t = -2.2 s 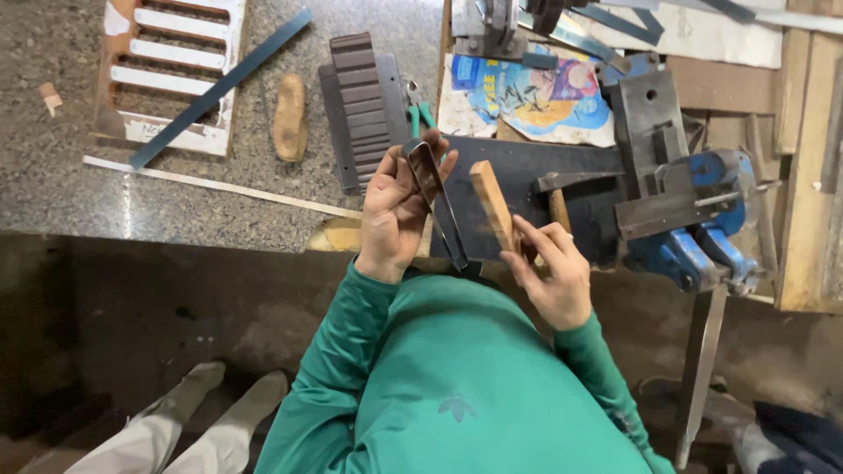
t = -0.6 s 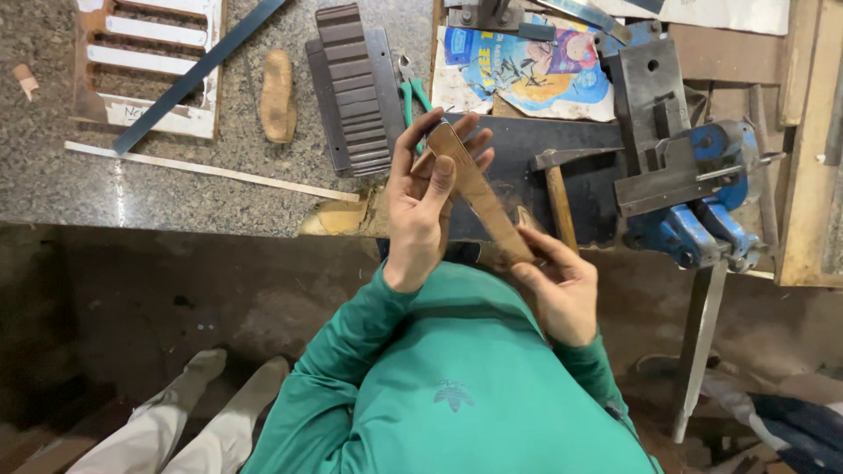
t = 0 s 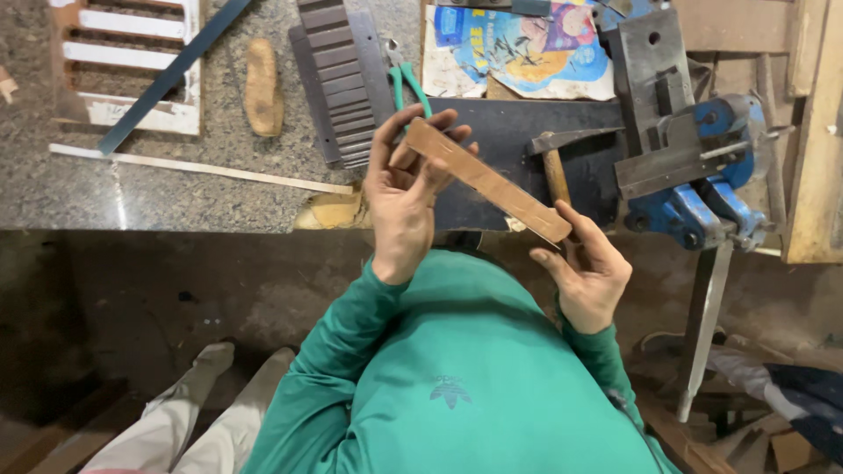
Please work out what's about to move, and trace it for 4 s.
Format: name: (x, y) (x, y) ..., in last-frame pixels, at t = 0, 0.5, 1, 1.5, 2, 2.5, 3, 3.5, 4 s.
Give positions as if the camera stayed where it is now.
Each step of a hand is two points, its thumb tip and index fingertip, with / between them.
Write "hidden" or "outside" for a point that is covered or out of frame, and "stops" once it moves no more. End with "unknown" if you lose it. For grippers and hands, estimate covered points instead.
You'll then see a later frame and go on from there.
bent dark steel strip: (482, 192) (520, 206) (501, 164) (478, 192) (484, 191) (515, 171) (525, 210) (528, 215) (538, 217)
wooden bar with white labelled face: (489, 182) (516, 189) (512, 164) (481, 182) (487, 181) (515, 181) (527, 197) (531, 201) (541, 204)
left hand: (439, 161)/(417, 107) (465, 202)/(456, 169) (509, 217)/(511, 188) (464, 171)/(459, 145) (471, 177)/(432, 124) (456, 182)/(459, 134) (461, 200)/(462, 160) (466, 207)/(468, 169) (473, 208)/(477, 174)
right hand: (540, 245)/(562, 204) (592, 207)/(603, 182) (516, 238)/(546, 176) (540, 228)/(539, 202) (559, 217)/(561, 190) (569, 218)/(581, 181) (585, 221)/(595, 187) (585, 225)/(597, 197) (591, 224)/(602, 199)

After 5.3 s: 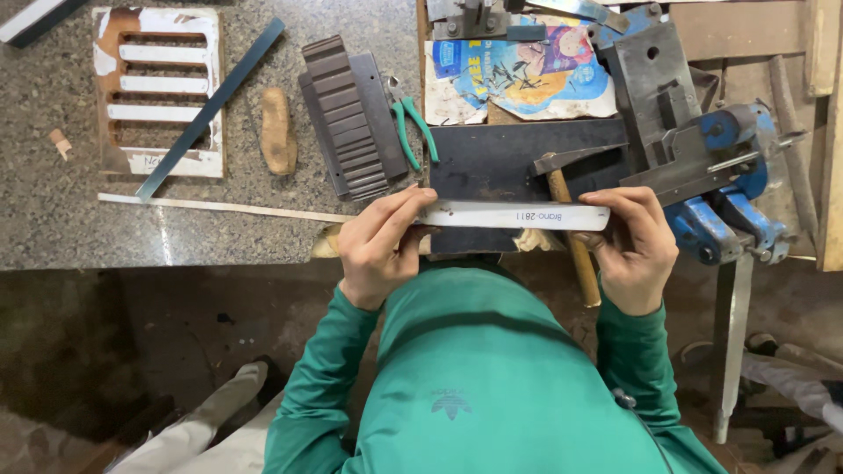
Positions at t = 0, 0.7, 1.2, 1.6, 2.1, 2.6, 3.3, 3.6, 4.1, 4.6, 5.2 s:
bent dark steel strip: (511, 203) (509, 201) (510, 198) (510, 201) (516, 201) (531, 208) (536, 209) (539, 205) (525, 195) (512, 207) (514, 179)
wooden bar with white labelled face: (514, 216) (510, 214) (511, 210) (512, 214) (518, 213) (530, 221) (537, 223) (538, 217) (528, 205) (515, 193) (498, 150)
left hand: (418, 220)/(426, 192) (415, 213)/(421, 190) (407, 210)/(421, 184) (408, 206)/(411, 184) (400, 209)/(415, 186) (422, 224)/(431, 210) (424, 237)/(439, 234) (429, 233)/(438, 228) (435, 214)/(439, 204) (445, 215)/(448, 207) (456, 207)/(455, 202)
right hand: (572, 225)/(590, 196) (566, 226)/(590, 193) (566, 223)/(593, 191) (568, 228)/(608, 182) (576, 227)/(624, 172) (586, 224)/(611, 199) (592, 225)/(619, 201) (597, 220)/(617, 194) (587, 217)/(596, 191) (571, 199)/(558, 190) (521, 194)/(513, 169)

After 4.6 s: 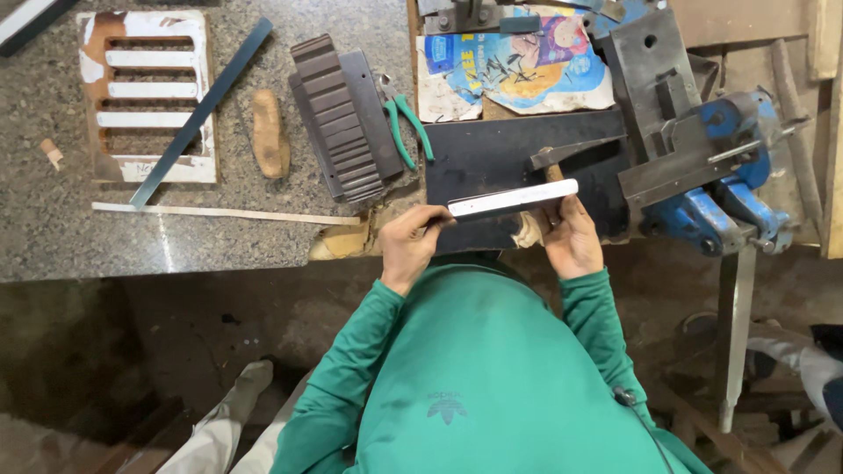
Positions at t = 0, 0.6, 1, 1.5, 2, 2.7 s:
bent dark steel strip: (511, 209) (513, 180) (520, 171) (585, 146) (694, 66) (687, 69)
wooden bar with white labelled face: (514, 198) (495, 153) (469, 106) stops
long steel lever handle: (735, 337) (735, 337) (735, 337) (735, 337) (689, 339) (688, 350)
left hand: (443, 221)/(446, 213) (454, 211)/(454, 206) (465, 205)/(463, 199) (512, 177)/(512, 173) (615, 96)/(611, 89) (621, 92)/(630, 84)
right hand: (572, 199)/(559, 189) (520, 197)/(512, 170) (523, 180)/(511, 173) (603, 198)/(611, 180) (674, 380)/(696, 393) (705, 417)/(724, 431)

